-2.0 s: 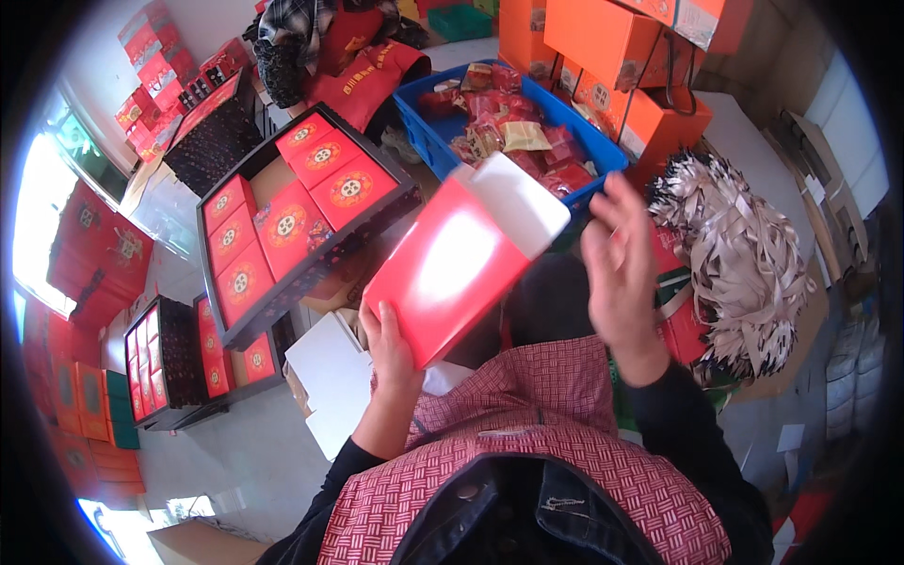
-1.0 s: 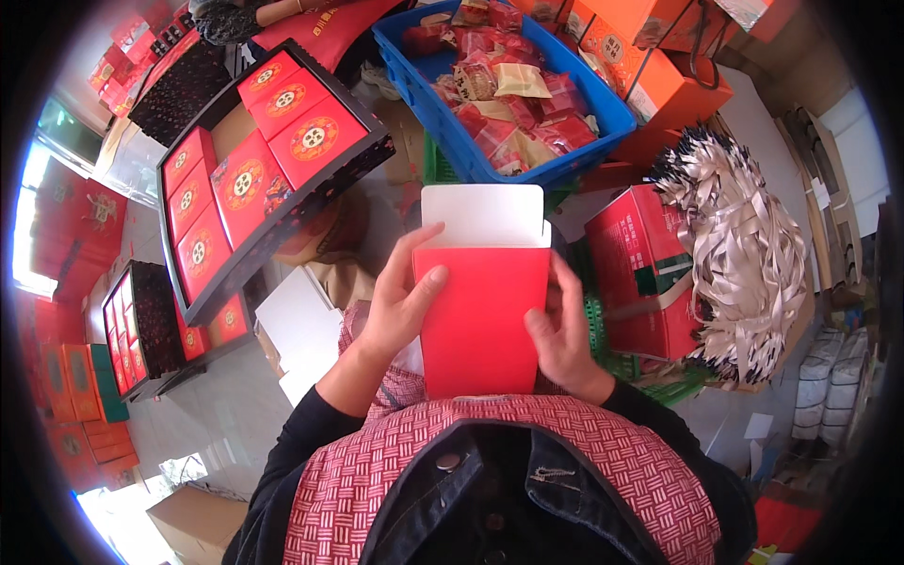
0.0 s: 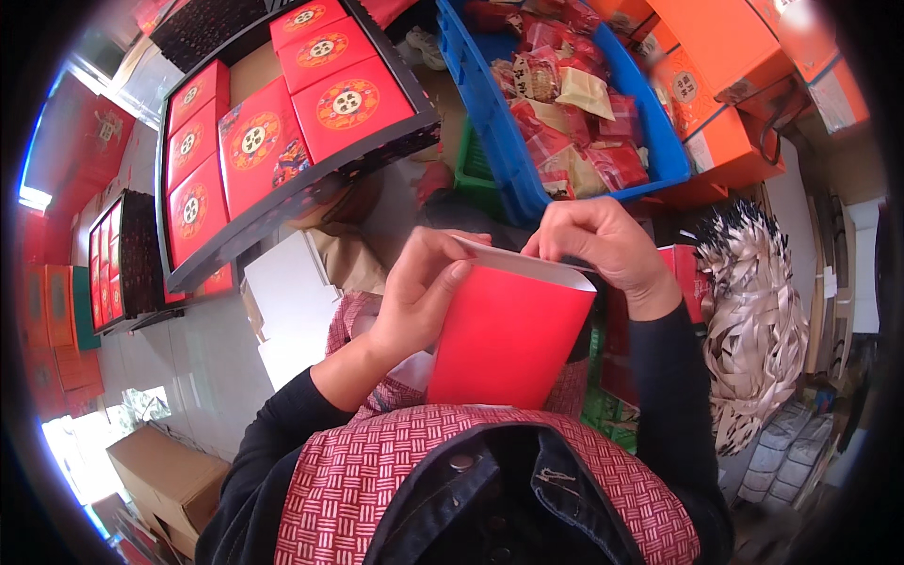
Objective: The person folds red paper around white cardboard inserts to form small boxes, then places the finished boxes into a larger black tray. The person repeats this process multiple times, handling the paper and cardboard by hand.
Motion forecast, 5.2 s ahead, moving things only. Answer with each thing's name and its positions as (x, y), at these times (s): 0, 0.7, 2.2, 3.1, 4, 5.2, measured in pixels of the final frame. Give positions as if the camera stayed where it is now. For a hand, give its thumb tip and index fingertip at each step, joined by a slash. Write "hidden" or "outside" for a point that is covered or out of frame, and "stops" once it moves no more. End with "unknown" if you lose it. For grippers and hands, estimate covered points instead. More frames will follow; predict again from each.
red gift box with round emblem: (506, 331) (504, 328) (502, 341) (491, 328) (523, 267) (295, 170)
left hand: (465, 265)/(465, 252) (465, 270)/(467, 229) (445, 255)/(482, 264) (459, 248)/(457, 234) (412, 339)/(420, 284) (260, 251)/(269, 224)
right hand: (556, 242)/(543, 250) (520, 260)/(506, 237) (577, 284)/(572, 280) (585, 283)/(561, 253) (522, 342)/(504, 316) (351, 205)/(369, 142)

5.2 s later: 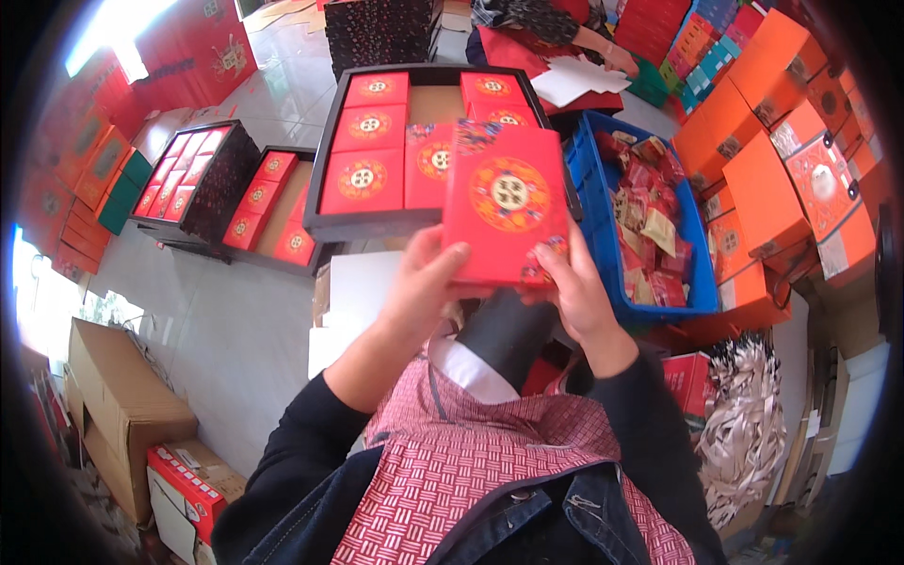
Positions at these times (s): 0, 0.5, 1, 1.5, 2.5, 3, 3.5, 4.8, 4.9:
red gift box with round emblem: (506, 202) (422, 76) (444, 88) (449, 94) (447, 97) (442, 90) (445, 101) stops
left hand: (457, 241)/(458, 227) (405, 98)/(387, 92) (414, 97)/(408, 100) (423, 88)/(402, 103) (437, 69)/(419, 83) (405, 82)/(407, 77) (406, 81)/(402, 74) (372, 96)/(370, 85) (351, 102)/(350, 88)
right hand: (542, 243)/(548, 211) (515, 140)/(528, 124) (508, 122)/(527, 102) (525, 117)/(546, 102) (530, 118)/(545, 100) (444, 78)/(442, 69) (423, 88)/(428, 90) (503, 97)/(505, 76) (536, 100)/(538, 78)

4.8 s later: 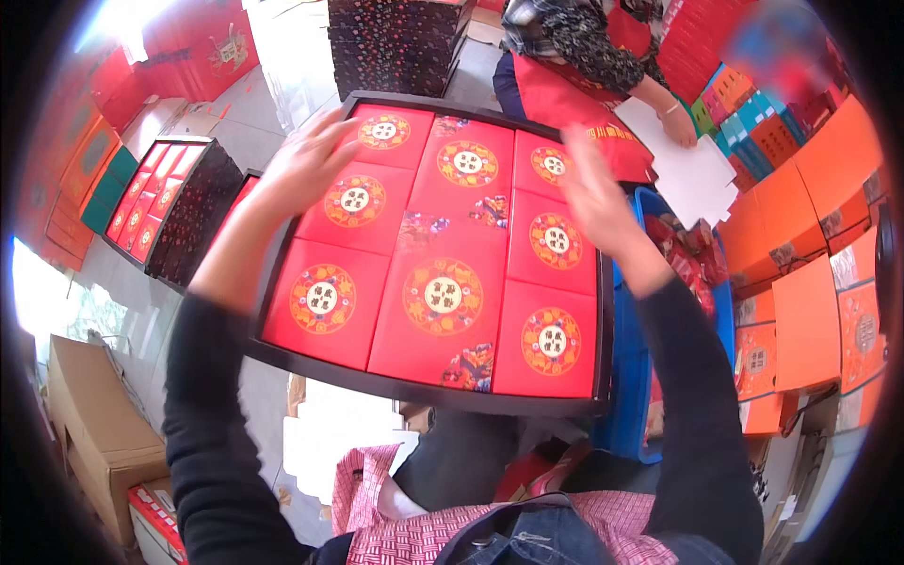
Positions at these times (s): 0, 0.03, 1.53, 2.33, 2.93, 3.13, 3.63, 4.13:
stack of flat white box blanks: (339, 431) (339, 431) (339, 431) (339, 431) (316, 481) (316, 482) (326, 489) outside
left hand: (351, 155)/(351, 130) (317, 166)/(319, 137) (342, 471)/(308, 457) (333, 488)/(320, 451) (364, 486)/(369, 459) (368, 484)/(375, 469) (349, 462)/(352, 449) outside/(430, 559)
right hand: (547, 183)/(553, 144) (596, 200)/(603, 160) (590, 467)/(600, 437) (580, 528)/(588, 504) (558, 540)/(562, 520) (549, 544)/(551, 524) (543, 555)/(543, 540) outside

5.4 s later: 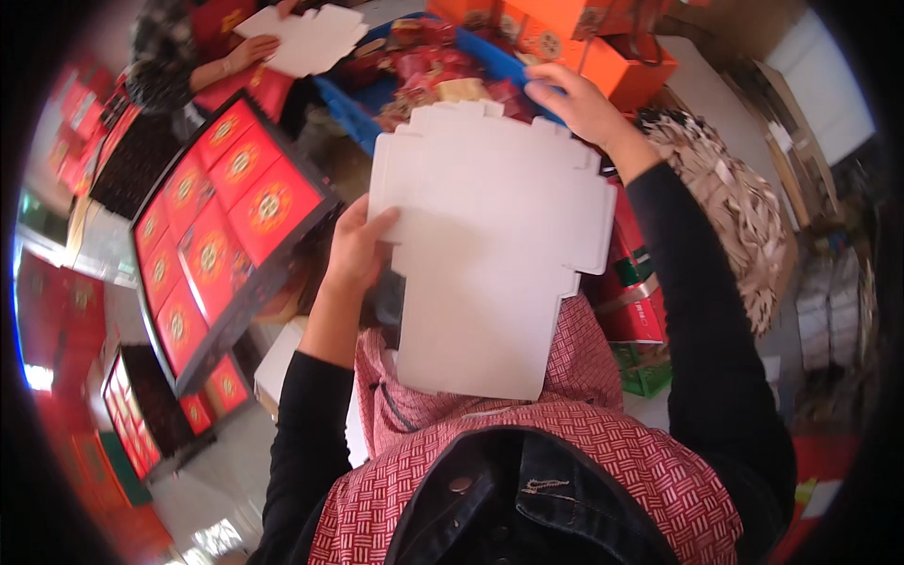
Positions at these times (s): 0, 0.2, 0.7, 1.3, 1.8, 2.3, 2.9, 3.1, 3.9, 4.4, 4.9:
left hand: (395, 208)/(402, 194) (373, 234)/(374, 205) (406, 214)/(401, 198) (448, 340)/(426, 306) (471, 384)/(484, 362) (472, 354)/(474, 350) (449, 360)/(446, 359) (448, 355)/(442, 357) (460, 354)/(463, 354) (453, 347)/(458, 348) (452, 343)/(447, 324)
right hand: (533, 89)/(531, 76) (618, 167)/(608, 165) (542, 356)/(525, 300) (540, 347)/(557, 303) (536, 367)/(534, 358) (529, 353)/(533, 342) (555, 339)/(559, 332) (554, 332)/(559, 327) (562, 327)/(581, 286) (543, 340)/(539, 340) (551, 331)/(544, 315)

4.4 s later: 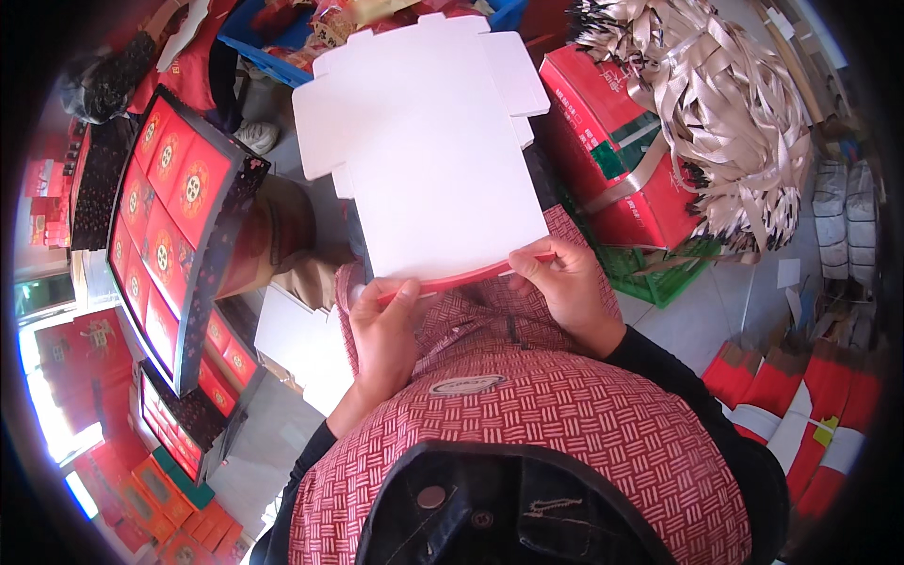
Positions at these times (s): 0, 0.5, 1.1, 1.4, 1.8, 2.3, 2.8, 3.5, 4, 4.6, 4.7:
stack of flat white box blanks: (428, 148) (427, 144) (437, 139) (440, 130) (440, 181) (456, 197) (459, 189) (448, 149) (439, 130) (387, 284) (387, 284)
left hand: (407, 283)/(412, 284) (409, 277)/(403, 256) (323, 101)/(308, 75) (328, 94)/(316, 91) (466, 323)/(490, 309) (409, 325)/(420, 305) (422, 336)/(429, 309) (427, 271)/(420, 261) (436, 248)/(423, 248) (330, 271)/(336, 268) (336, 271)/(343, 268)
right hand: (512, 259)/(510, 259) (523, 246)/(515, 226) (584, 188)/(607, 157) (572, 202)/(585, 166) outside (518, 318)/(518, 312) (530, 308)/(530, 305) (510, 250)/(519, 244) (510, 233)/(522, 223) (475, 335)/(481, 304) (469, 321)/(459, 304)

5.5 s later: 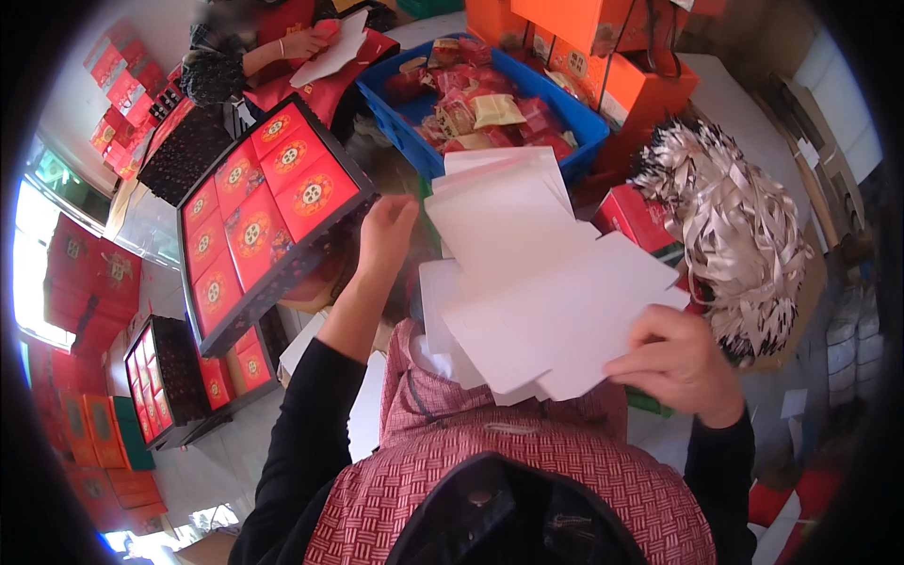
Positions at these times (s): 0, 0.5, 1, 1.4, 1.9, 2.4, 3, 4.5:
single red and white box blank: (544, 282) (556, 300) (563, 255) (567, 277) (565, 273) (565, 253) (557, 260) (553, 335)
left hand: (408, 207)/(408, 205) (461, 243)/(448, 239) (457, 298)/(464, 242) (477, 318)/(489, 301) (471, 307)/(489, 305) (474, 306)/(478, 303) (497, 324)/(496, 291) (466, 335)/(474, 313)
right hand: (620, 376)/(614, 366) (663, 368)/(659, 357) (691, 255)/(708, 234) (535, 374)/(532, 363) (525, 368)/(542, 363) (541, 333)/(542, 328) (543, 318)/(554, 317) (577, 243)/(545, 262)

